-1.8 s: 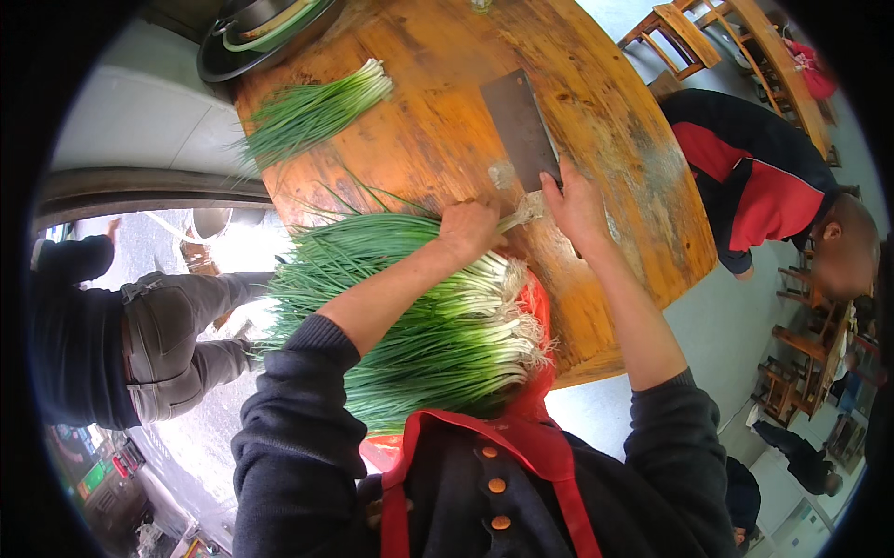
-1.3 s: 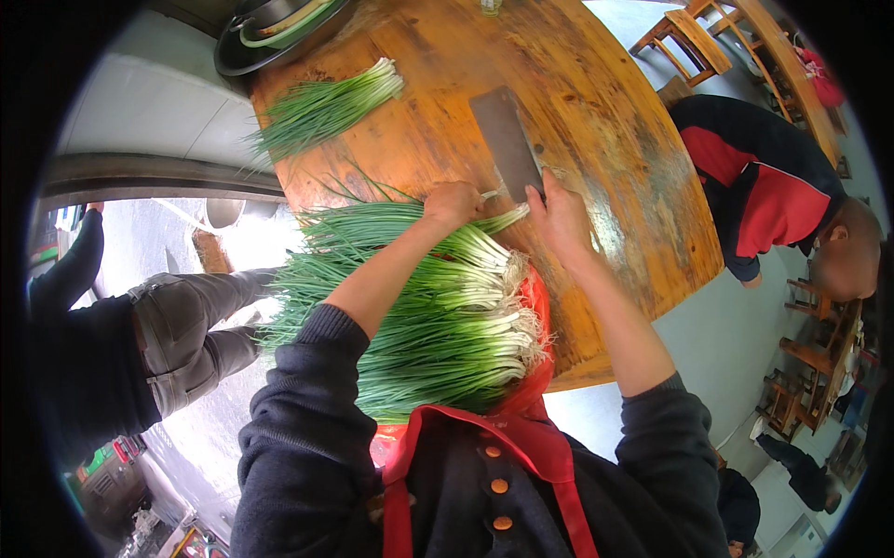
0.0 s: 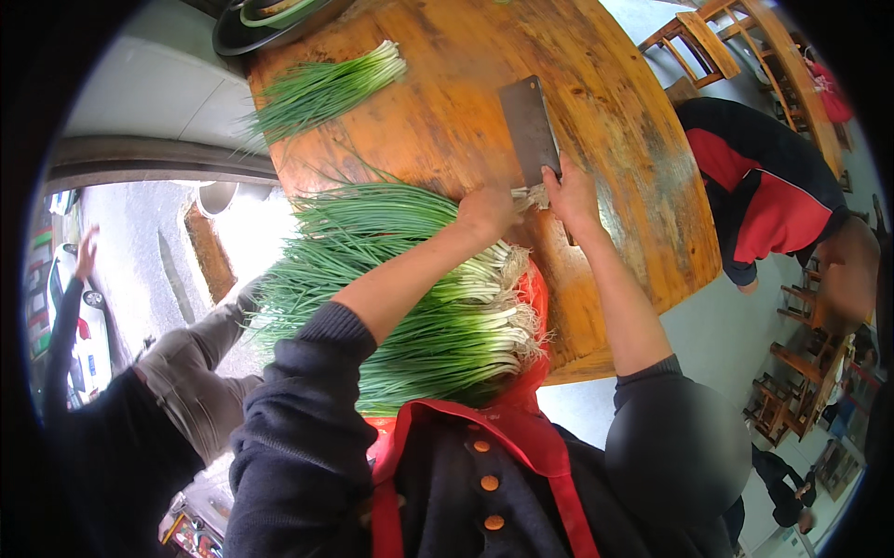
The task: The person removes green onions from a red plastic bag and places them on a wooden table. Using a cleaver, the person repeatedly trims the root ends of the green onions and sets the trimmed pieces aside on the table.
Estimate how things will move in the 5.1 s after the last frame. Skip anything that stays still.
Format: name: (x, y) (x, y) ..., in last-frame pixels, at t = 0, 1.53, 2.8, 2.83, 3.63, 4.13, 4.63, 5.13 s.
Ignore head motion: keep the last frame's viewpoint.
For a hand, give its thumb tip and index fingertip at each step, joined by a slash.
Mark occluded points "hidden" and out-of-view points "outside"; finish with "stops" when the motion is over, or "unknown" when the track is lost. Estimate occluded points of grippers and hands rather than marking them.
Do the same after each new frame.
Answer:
metal cleaver: (532, 137) (508, 162) (551, 166) (543, 168) (522, 192) (511, 192) (502, 193) (503, 197)
bunch of green onions: (425, 213) (412, 221) (398, 196) (398, 196) (406, 205) (408, 203) (401, 201) (255, 55)
left hand: (515, 218)/(496, 193) (502, 209)/(489, 210) (473, 208)/(460, 181) (473, 209)/(461, 182) (481, 230)/(467, 199) (480, 229)/(470, 197) (474, 219)/(460, 190) (313, 28)/(311, 24)
right hand: (545, 170)/(553, 157) (533, 201)/(540, 181) (560, 215)/(570, 205) (556, 216)/(565, 206) (542, 232)/(549, 218) (535, 228)/(543, 208) (523, 233)/(531, 215) (523, 244)/(533, 230)

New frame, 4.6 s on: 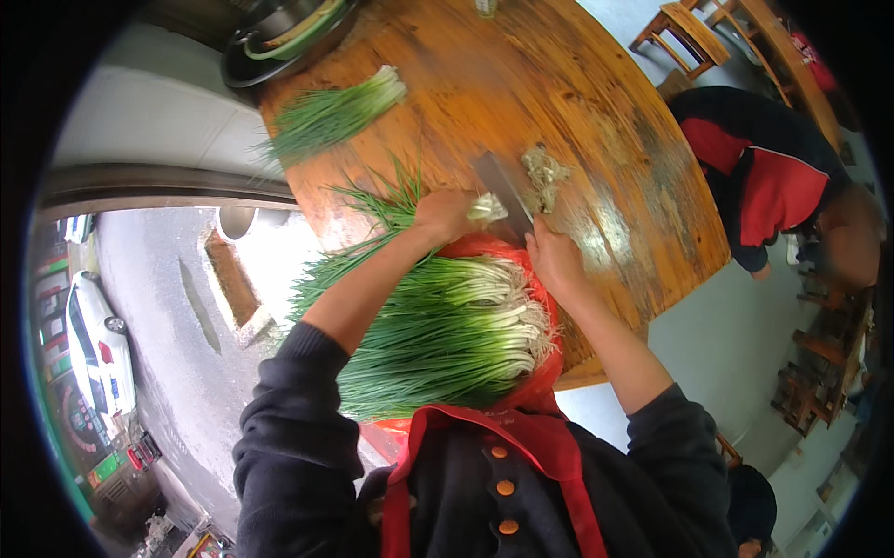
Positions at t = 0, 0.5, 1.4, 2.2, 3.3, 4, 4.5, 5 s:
metal cleaver: (506, 199) (507, 204) (505, 202) (522, 199) (504, 154) (488, 149) stops
bunch of green onions: (412, 215) (264, 87) (330, 100) (330, 100) hidden hidden hidden hidden
bunch of green onions: hidden hidden hidden (395, 228) (388, 212) (391, 208) (390, 209) (335, 113)
left hand: (481, 226)/(466, 200) (315, 59)/(313, 56) (473, 265)/(473, 233) (448, 191)/(438, 185) (462, 177)/(460, 196) (465, 183)/(459, 193) (461, 183)/(458, 191) (398, 103)/(388, 71)
right hand: (529, 235)/(535, 218) (529, 246)/(538, 232) (530, 241)/(537, 227) (539, 234)/(548, 221) (520, 190)/(528, 183) (503, 177)/(509, 172) (491, 175)/(502, 170) (496, 180)/(508, 170)

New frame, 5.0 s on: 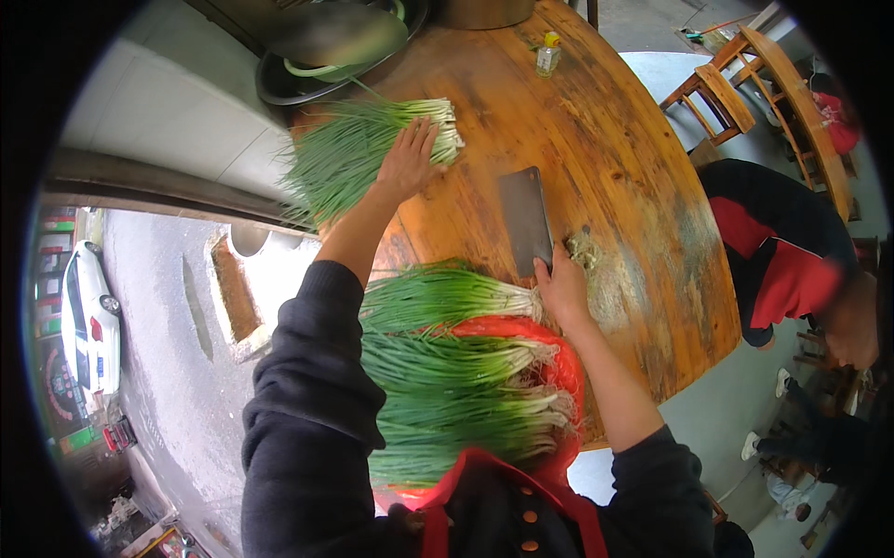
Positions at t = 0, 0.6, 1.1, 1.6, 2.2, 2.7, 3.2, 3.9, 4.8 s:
metal cleaver: (527, 226) (536, 224) (568, 250) (534, 263) (522, 263) (520, 265) (519, 267) (545, 254) (541, 250)
bunch of green onions: (450, 296) (446, 303) (432, 302) (423, 303) (424, 308) (404, 289) (375, 139) (377, 160) hidden
bunch of green onions: hidden hidden hidden hidden hidden hidden (447, 354) (444, 352) (416, 308)
left hand: (444, 156)/(438, 120) (497, 273)/(499, 239) (494, 296)/(487, 274) (502, 291)/(490, 290) (507, 291)/(492, 292) (475, 263)/(466, 251) (440, 138)/(424, 104) (506, 370)/(503, 344) (479, 293)/(469, 278)
right hand: (537, 259)/(549, 248) (545, 258)/(555, 252) (584, 298)/(592, 286) (554, 299)/(565, 280) (545, 300)/(555, 281) (537, 300)/(549, 283) (540, 308)/(550, 294) (558, 300)/(571, 282) (557, 297)/(567, 282)

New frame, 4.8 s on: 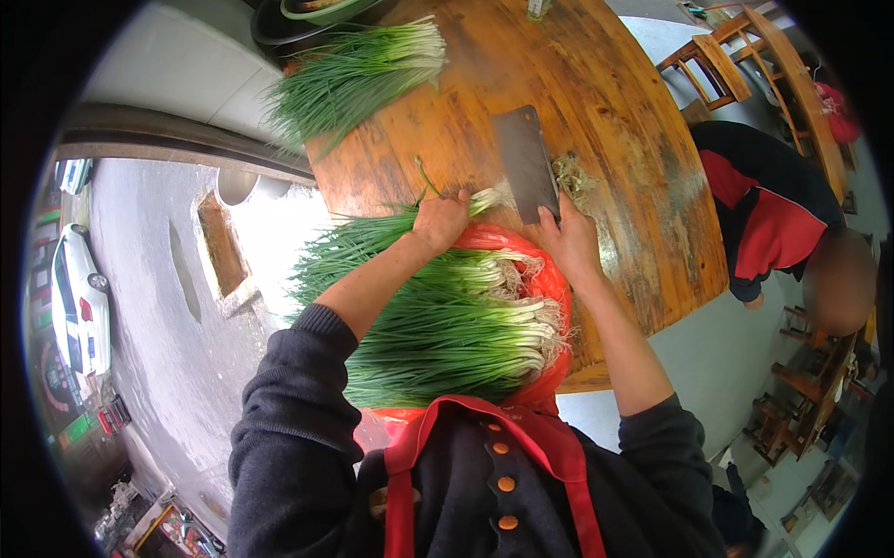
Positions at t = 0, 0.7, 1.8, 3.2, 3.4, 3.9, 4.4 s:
metal cleaver: (527, 167) (505, 177) (500, 179) (545, 182) (552, 183) (549, 169) (565, 180)
bunch of green onions: (402, 232) (405, 233) (317, 85) (356, 84) hidden hidden hidden
loose green onion leaf: (426, 177) (426, 177) (426, 177) (423, 172) (425, 145) hidden hidden
left hand: (465, 215)/(455, 201) (459, 215)/(460, 208) (378, 79)/(374, 57) (429, 212)/(424, 199) (398, 161)/(397, 157) (480, 241)/(478, 229) (482, 239)/(477, 231)
right hand: (543, 211)/(553, 200) (522, 209)/(531, 202) (517, 215)/(525, 210) (555, 222)/(562, 216) (559, 224)/(567, 217) (557, 213)/(566, 207) (571, 222)/(579, 219)

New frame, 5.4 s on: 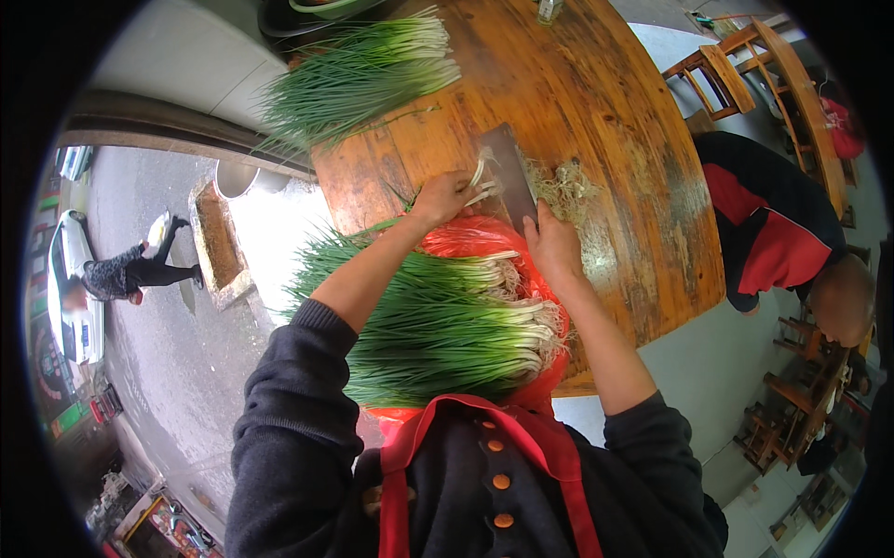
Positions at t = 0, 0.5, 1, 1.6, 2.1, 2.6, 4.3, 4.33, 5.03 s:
bunch of green onions: (408, 222) (409, 226) (403, 231) (399, 235) (408, 222) (406, 219) (411, 194) (411, 194) (407, 200)
left hand: (479, 193)/(479, 188) (474, 199)/(469, 199) (458, 207)/(449, 198) (461, 215)/(447, 212) (471, 207)/(464, 207) (470, 204)/(465, 204) (466, 208)/(471, 193) (466, 208)/(470, 194) (451, 193)/(456, 187)
right hand: (527, 221)/(541, 204) (526, 211)/(534, 204) (516, 212)/(525, 205) (509, 216)/(521, 209) (523, 209)/(531, 204) (514, 207)/(528, 195) (525, 209)/(530, 194) (526, 210)/(531, 197) (514, 219)/(526, 208)

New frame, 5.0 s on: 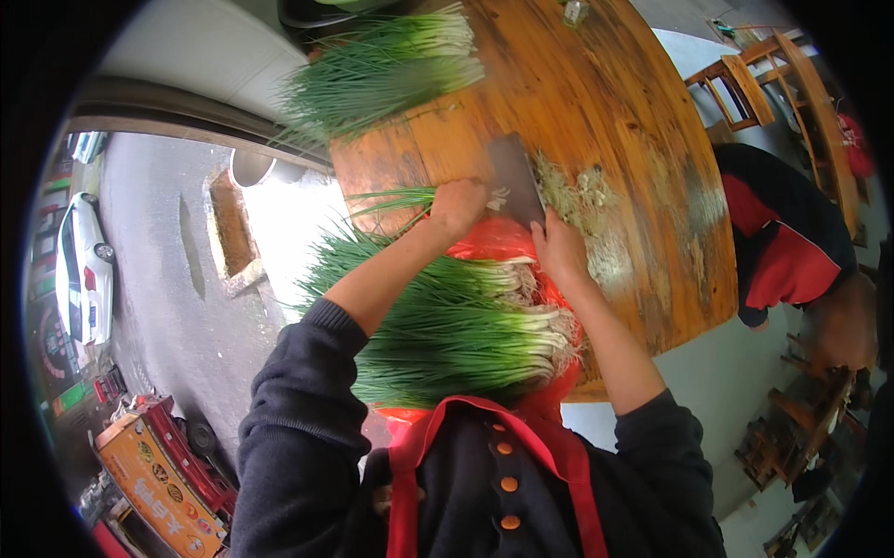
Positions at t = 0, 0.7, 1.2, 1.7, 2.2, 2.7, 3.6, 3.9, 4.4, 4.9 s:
metal cleaver: (517, 184) (520, 187) (545, 178) (540, 188) (556, 192) (544, 187) (543, 164) (536, 172) (524, 164) (521, 166)
bunch of green onions: (426, 199) (400, 70) hidden hidden hidden hidden hidden hidden hidden hidden
bunch of green onions: (426, 278) (426, 278) (427, 267) (422, 241) (419, 214) (432, 220) (432, 224) (432, 225) (435, 227) (385, 156)
left hand: (471, 194)/(476, 189) (451, 74)/(456, 51) (481, 284)/(479, 260) (466, 245)/(469, 230) (497, 202)/(479, 181) (490, 192)/(486, 195) (495, 211)/(485, 199) (495, 209)/(488, 197) (498, 210)/(488, 197) (434, 128)/(417, 124)
right hand: (534, 225)/(546, 214) (537, 233)/(550, 222) (558, 225)/(567, 221) (556, 227)/(565, 215) (565, 229)/(574, 219) (563, 224)/(573, 210) (553, 205)/(560, 197) (547, 208)/(555, 201) (538, 200)/(548, 189) (534, 204)/(548, 190)

